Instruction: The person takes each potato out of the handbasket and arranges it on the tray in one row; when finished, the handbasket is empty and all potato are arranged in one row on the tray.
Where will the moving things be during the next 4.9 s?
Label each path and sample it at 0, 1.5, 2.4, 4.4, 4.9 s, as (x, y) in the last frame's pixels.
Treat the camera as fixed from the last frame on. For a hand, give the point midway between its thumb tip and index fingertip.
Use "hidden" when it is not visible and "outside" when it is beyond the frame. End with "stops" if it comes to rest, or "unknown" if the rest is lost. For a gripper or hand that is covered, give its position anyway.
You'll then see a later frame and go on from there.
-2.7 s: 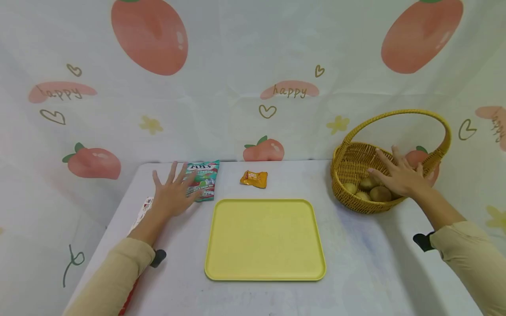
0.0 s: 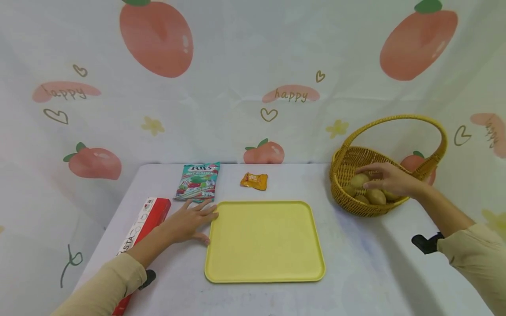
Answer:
oblong brown potato: (359, 182) (235, 210) (229, 208) stops
right hand: (359, 180) (232, 209) (250, 205) unknown

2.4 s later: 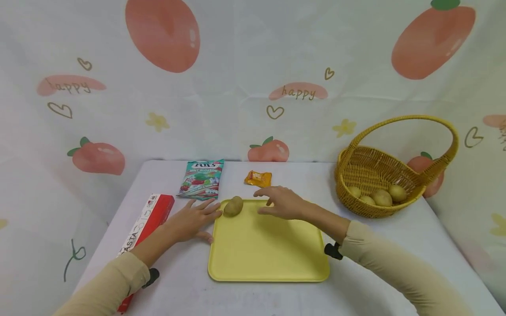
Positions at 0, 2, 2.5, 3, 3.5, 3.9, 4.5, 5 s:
oval yellow-brown potato: (398, 193) hidden hidden (391, 181) (382, 176) (356, 178) (289, 199) (253, 207)

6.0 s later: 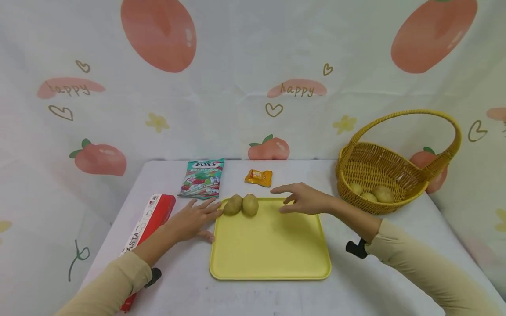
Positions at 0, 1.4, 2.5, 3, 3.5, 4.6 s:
large brown potato: (383, 194) (383, 194) (383, 194) (385, 191) (375, 182) (276, 206)
right hand: (273, 203) (382, 179) (382, 191) (383, 188) (373, 177) (274, 202)

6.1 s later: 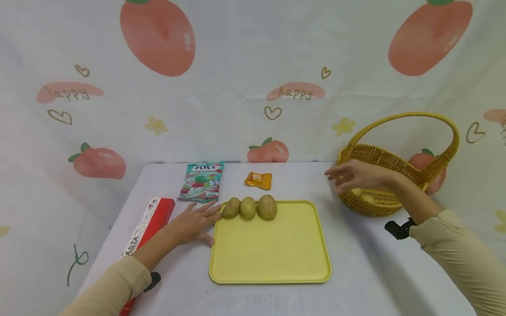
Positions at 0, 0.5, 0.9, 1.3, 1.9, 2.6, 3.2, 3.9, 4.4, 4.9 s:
small yellow potato: (367, 199) (367, 199) (367, 199) (367, 199) (367, 198) (371, 195) (364, 183) (309, 200) (283, 206) (283, 206)
right hand: (329, 184) (359, 181) (366, 188) (366, 195) (365, 200) (370, 194) (365, 181) (307, 199) (281, 205) (296, 197)

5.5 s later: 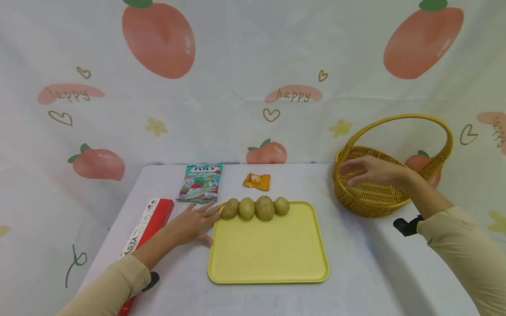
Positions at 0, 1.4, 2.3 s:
small yellow potato: (353, 193) (353, 188) (320, 192)
right hand: (342, 177) (350, 187) (322, 189)

